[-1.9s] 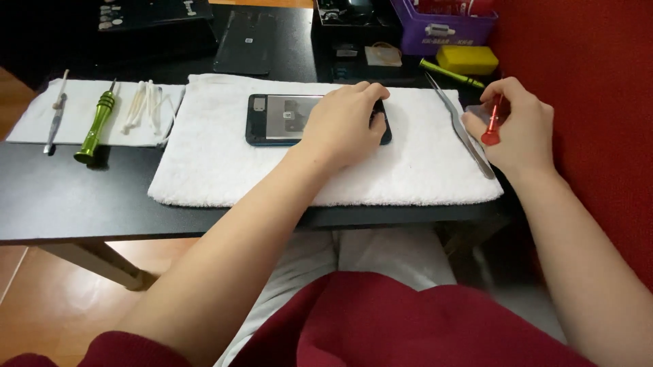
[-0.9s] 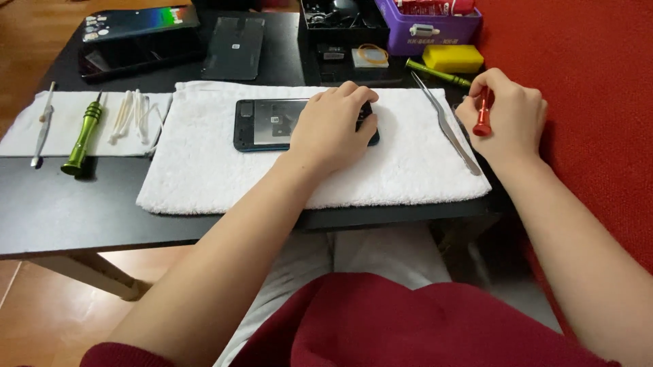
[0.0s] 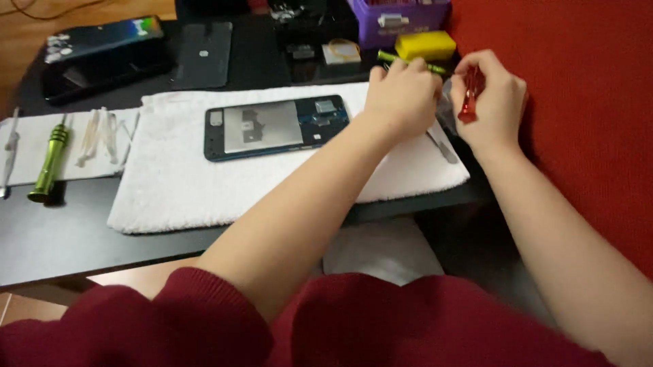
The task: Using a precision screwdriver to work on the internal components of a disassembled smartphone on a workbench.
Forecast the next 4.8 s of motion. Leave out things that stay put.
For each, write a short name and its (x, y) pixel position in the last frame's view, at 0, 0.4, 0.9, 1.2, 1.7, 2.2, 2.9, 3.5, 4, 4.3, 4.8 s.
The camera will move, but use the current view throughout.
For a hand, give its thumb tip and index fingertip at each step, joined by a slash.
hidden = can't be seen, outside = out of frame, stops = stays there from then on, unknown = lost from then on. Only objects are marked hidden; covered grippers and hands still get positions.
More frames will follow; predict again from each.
left hand: (426, 97)/(434, 100) (426, 102)/(446, 101) (422, 106)/(437, 111) (421, 104)/(436, 104) (421, 110)/(434, 107) (419, 103)/(432, 111) (432, 97)/(430, 101) (428, 94)/(429, 100) (434, 100)/(435, 107) stops

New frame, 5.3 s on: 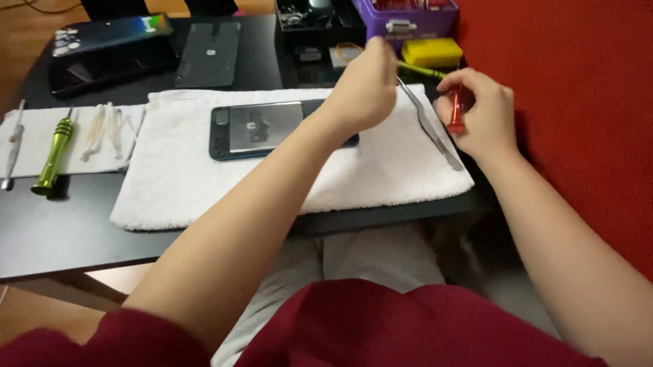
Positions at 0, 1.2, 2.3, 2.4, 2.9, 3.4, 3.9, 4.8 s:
red precision screwdriver: (456, 107) (416, 61) (408, 70) (409, 70) (406, 58) (349, 32) (351, 42) (357, 28)
left hand: (385, 68)/(388, 70) (343, 88)/(348, 78) (339, 90)/(344, 86) (338, 90)/(343, 87) (338, 97)/(345, 93) (313, 89)/(341, 72) (312, 99)/(339, 75) (340, 82)/(345, 83)
right hand: (449, 104)/(441, 96) (402, 52)/(379, 65) (382, 65)/(366, 73) (383, 64)/(368, 74) (375, 61)/(369, 70) (331, 41)/(344, 56) (334, 55)/(344, 65) (340, 54)/(343, 51)

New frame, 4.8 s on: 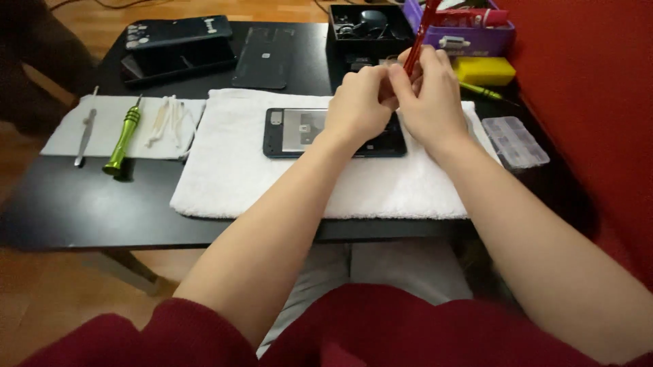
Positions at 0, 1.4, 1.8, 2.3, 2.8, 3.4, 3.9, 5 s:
red precision screwdriver: (418, 43) (412, 59) (405, 49) (418, 49) (423, 44) (408, 51) stops
left hand: (393, 94)/(397, 95) (388, 99)/(404, 74) (397, 100)/(401, 88) (388, 97)/(387, 37) (386, 106)/(401, 36) (385, 98)/(397, 43) (393, 101)/(405, 48) (387, 101)/(407, 65)
right hand: (398, 67)/(400, 64) (415, 67)/(403, 59) (391, 75)/(401, 76) (398, 75)/(412, 69) (413, 71)/(401, 65) (397, 75)/(404, 80) (401, 75)/(408, 76) (408, 70)/(398, 63)

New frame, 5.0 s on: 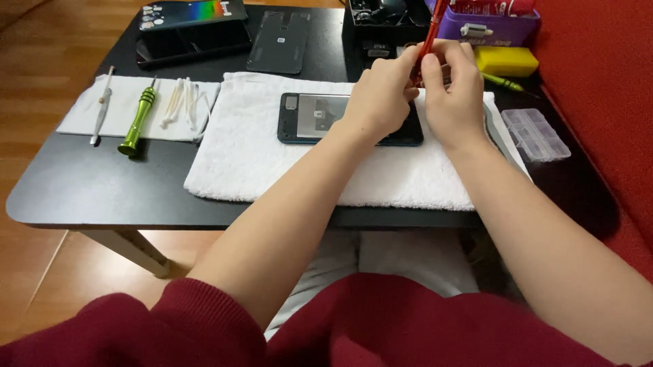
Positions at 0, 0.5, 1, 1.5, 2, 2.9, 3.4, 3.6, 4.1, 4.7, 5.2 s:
red precision screwdriver: (432, 33) (438, 26) (443, 30) (432, 27) (434, 25) (432, 35) (437, 30) (439, 34) (544, 49) (543, 120) (534, 118)
clear plastic screw box: (535, 135) (535, 135) (535, 135) (535, 135) (535, 135) (535, 135) (535, 135) (535, 135) (535, 135) (527, 119) (535, 122)
left hand: (404, 89)/(427, 52) (409, 94)/(424, 54) (406, 90)/(410, 81) (406, 90)/(421, 50) (415, 87)/(422, 40) (412, 85)/(425, 45) (405, 88)/(428, 42) (409, 86)/(427, 47) (402, 90)/(433, 64) (384, 90)/(421, 61) (399, 87)/(421, 81)
right hand: (430, 56)/(419, 49) (423, 57)/(422, 53) (416, 58)/(428, 63) (428, 55)/(420, 54) (418, 59)/(426, 60) (426, 58)/(425, 52) (428, 59)/(420, 46) (422, 58)/(429, 56) (500, 38)/(500, 36) (509, 121)/(522, 113) (528, 114)/(524, 110)

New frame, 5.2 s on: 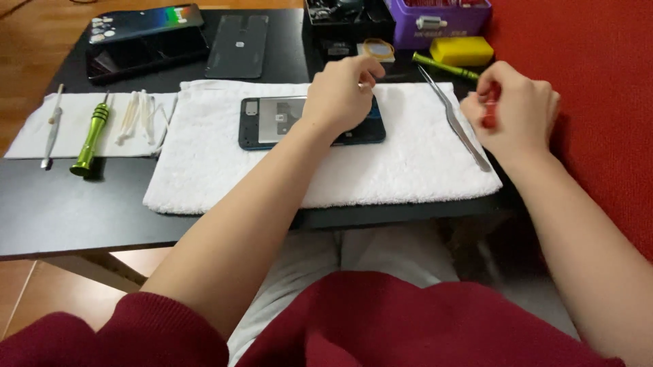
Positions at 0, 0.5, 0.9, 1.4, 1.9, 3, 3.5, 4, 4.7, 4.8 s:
red precision screwdriver: (491, 105) (513, 98) (513, 97) (510, 100) (510, 101) (482, 109) (473, 114) (478, 104) (451, 64) (457, 66)
clear plastic screw box: (480, 112) (486, 115) (499, 110) (497, 111) (499, 111) (475, 112) (469, 116) (479, 118) (493, 114) (493, 114)
left hand: (359, 85)/(381, 77) (429, 78)/(447, 91) (462, 102)/(473, 109) (458, 108)/(473, 115) (472, 105)/(475, 111) (387, 82)/(384, 72) (376, 74)/(379, 69) (373, 72)/(380, 67) (377, 73)/(387, 72) (377, 72)/(387, 72)
right hand: (485, 102)/(481, 98) (508, 91)/(507, 81) (505, 89)/(511, 79) (505, 87)/(507, 81) (505, 90)/(506, 85) (476, 101)/(477, 98) (474, 105)/(468, 102) (474, 100)/(471, 95) (455, 44)/(410, 62) (451, 48)/(418, 61)

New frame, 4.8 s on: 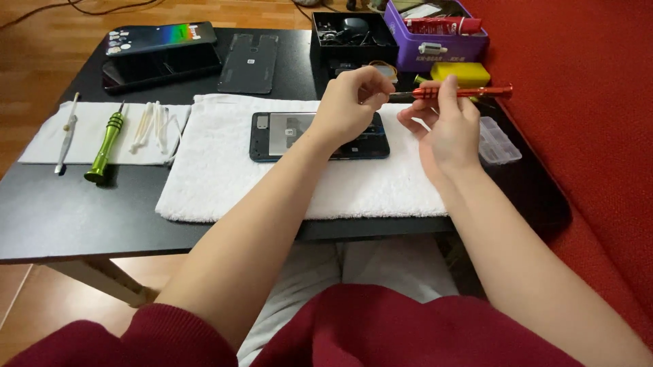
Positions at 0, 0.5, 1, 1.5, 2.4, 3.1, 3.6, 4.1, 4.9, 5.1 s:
red precision screwdriver: (458, 93) (456, 93) (457, 93) (455, 86) (406, 52) (407, 57) (402, 64) (396, 61) stops
left hand: (382, 95)/(391, 95) (384, 94)/(394, 96) (383, 97)/(394, 97) (381, 103)/(393, 101) (356, 107)/(390, 100) (358, 111)/(392, 110) (361, 113)/(393, 112) (380, 111)/(384, 83) (388, 102)/(392, 98) (388, 99)/(398, 102)
right hand: (453, 76)/(422, 86) (448, 80)/(421, 88) (448, 80)/(420, 89) (434, 80)/(425, 87) (383, 64)/(390, 79) (384, 71)/(390, 86) (380, 77)/(387, 90) (370, 79)/(385, 86) (393, 87)/(390, 85) (387, 87)/(380, 78)

